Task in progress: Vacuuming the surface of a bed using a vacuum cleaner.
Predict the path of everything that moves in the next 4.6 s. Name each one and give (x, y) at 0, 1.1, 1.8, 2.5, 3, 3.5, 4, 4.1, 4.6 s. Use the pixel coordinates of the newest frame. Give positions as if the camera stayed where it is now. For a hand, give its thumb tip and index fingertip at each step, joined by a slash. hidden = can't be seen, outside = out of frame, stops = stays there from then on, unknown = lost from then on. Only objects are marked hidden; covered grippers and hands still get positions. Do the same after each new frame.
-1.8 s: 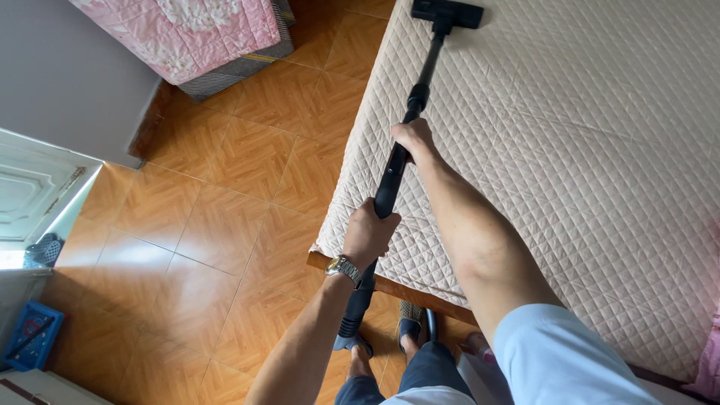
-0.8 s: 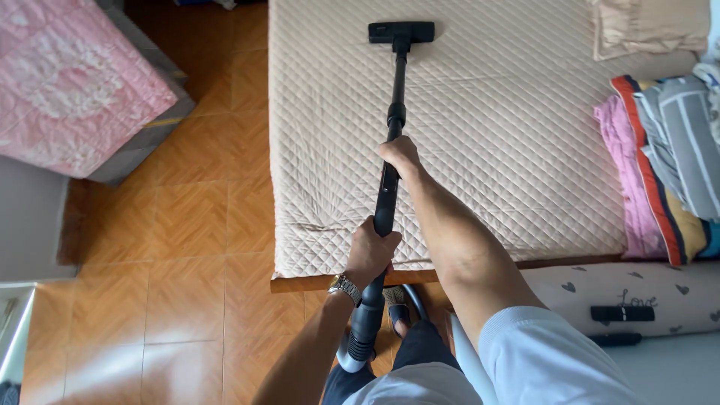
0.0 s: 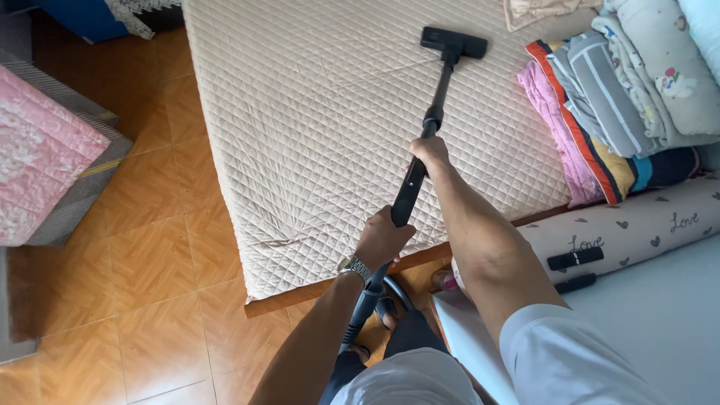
black vacuum cleaner wand with floor nozzle and hose: (430, 130) (247, 185) (288, 182) (430, 166) (475, 175) (421, 187) (286, 210) (265, 215) (242, 221)
left hand: (411, 228)/(399, 225) (266, 300)/(263, 303) (311, 295)/(305, 295) (425, 282)/(413, 277) (454, 284)/(439, 276) (397, 296)/(384, 288) (303, 330)/(296, 329) (289, 334)/(284, 333) (279, 329)/(277, 332)
right hand: (412, 145)/(418, 148) (256, 198)/(268, 198) (291, 194)/(302, 193) (412, 178)/(420, 181) (453, 183)/(459, 186) (404, 193)/(411, 195) (289, 218)/(302, 220) (271, 225)/(283, 226) (251, 233)/(264, 231)

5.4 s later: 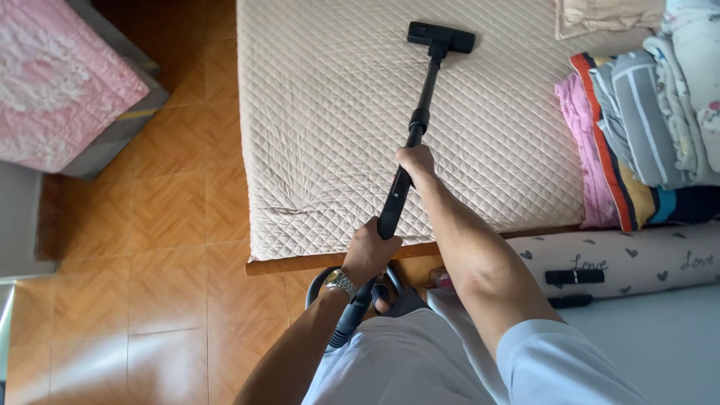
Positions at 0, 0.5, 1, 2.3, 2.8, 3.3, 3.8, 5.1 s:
black vacuum cleaner wand with floor nozzle and hose: (415, 135) (463, 155) (360, 174) (318, 172) (368, 113) (430, 108) (448, 155) (261, 143)
left hand: (395, 238)/(385, 233) (427, 250)/(415, 246) (330, 284)/(322, 281) (318, 295)/(312, 291) (375, 216)/(366, 220) (425, 211)/(412, 211) (415, 266)/(403, 260) (282, 248)/(278, 256)
right hand: (399, 151)/(402, 158) (442, 165)/(449, 172) (349, 187)/(361, 189) (318, 192)/(328, 193) (360, 132)/(370, 133) (415, 128)/(422, 131) (428, 166)/(434, 174) (267, 171)/(278, 173)

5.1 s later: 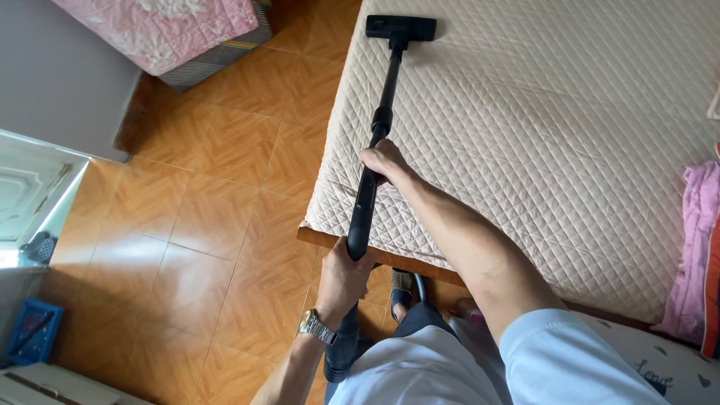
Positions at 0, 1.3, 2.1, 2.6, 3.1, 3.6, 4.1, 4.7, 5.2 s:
black vacuum cleaner wand with floor nozzle and hose: (378, 134) (610, 229) (449, 217) (342, 213) (375, 212) (560, 252) (613, 287) (421, 254) (317, 265)
left hand: (373, 253)/(364, 257) (536, 326)/(520, 313) (387, 336)/(379, 324) (318, 351)/(314, 346) (350, 354)/(343, 345) (481, 352)/(471, 343) (516, 365)/(501, 345) (340, 376)/(335, 372) outside
right hand: (365, 159)/(372, 164) (562, 226)/(567, 234) (428, 217)/(434, 225) (338, 221)/(347, 226) (368, 221)/(375, 224) (522, 243)/(524, 253) (563, 266)/(562, 274) (397, 247)/(403, 254) (308, 273)/(316, 281)

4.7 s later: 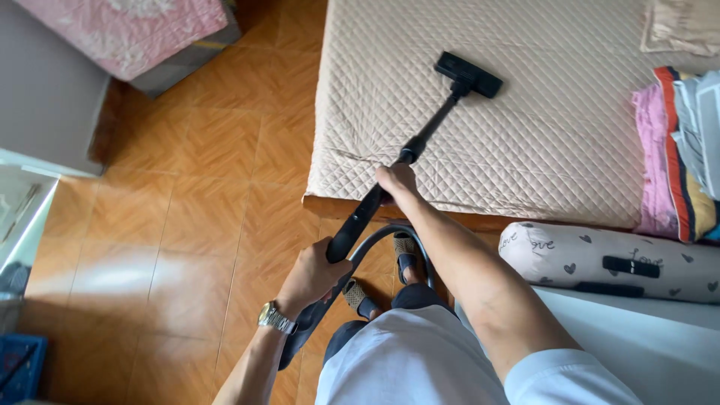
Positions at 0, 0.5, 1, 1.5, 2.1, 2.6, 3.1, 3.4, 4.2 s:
black vacuum cleaner wand with floor nozzle and hose: (405, 159) (311, 184) (335, 184) (468, 159) (557, 173) (527, 163) (389, 98) (367, 79) (505, 46)
left hand: (348, 263)/(342, 263) (301, 314)/(299, 307) (299, 319)/(293, 319) (413, 264)/(408, 251) (487, 239)/(473, 237) (442, 217)/(429, 214) (384, 196)/(373, 194) (375, 171)/(367, 176) (501, 133)/(487, 135)
right hand: (383, 170)/(389, 180) (304, 204)/(312, 214) (322, 203)/(331, 213) (440, 170)/(446, 177) (521, 176)/(522, 182) (488, 164)/(490, 168) (378, 119)/(385, 126) (359, 107)/(366, 111) (479, 73)/(486, 80)

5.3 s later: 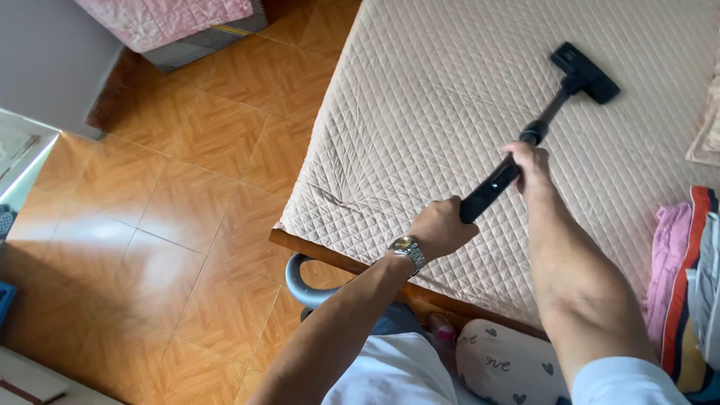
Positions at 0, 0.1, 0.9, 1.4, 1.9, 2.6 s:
black vacuum cleaner wand with floor nozzle and hose: (529, 139) (504, 126) (379, 105) (372, 160) (343, 215) (362, 170)
left hand: (470, 229)/(457, 219) (454, 218)/(441, 208) (362, 214)/(353, 212) (350, 284)/(340, 278) (302, 359)/(295, 349) (335, 290)/(326, 284)
right hand: (506, 147)/(513, 156) (486, 133)/(493, 145) (370, 122)/(380, 127) (359, 175)/(368, 178) (333, 231)/(343, 237) (350, 182)/(360, 192)

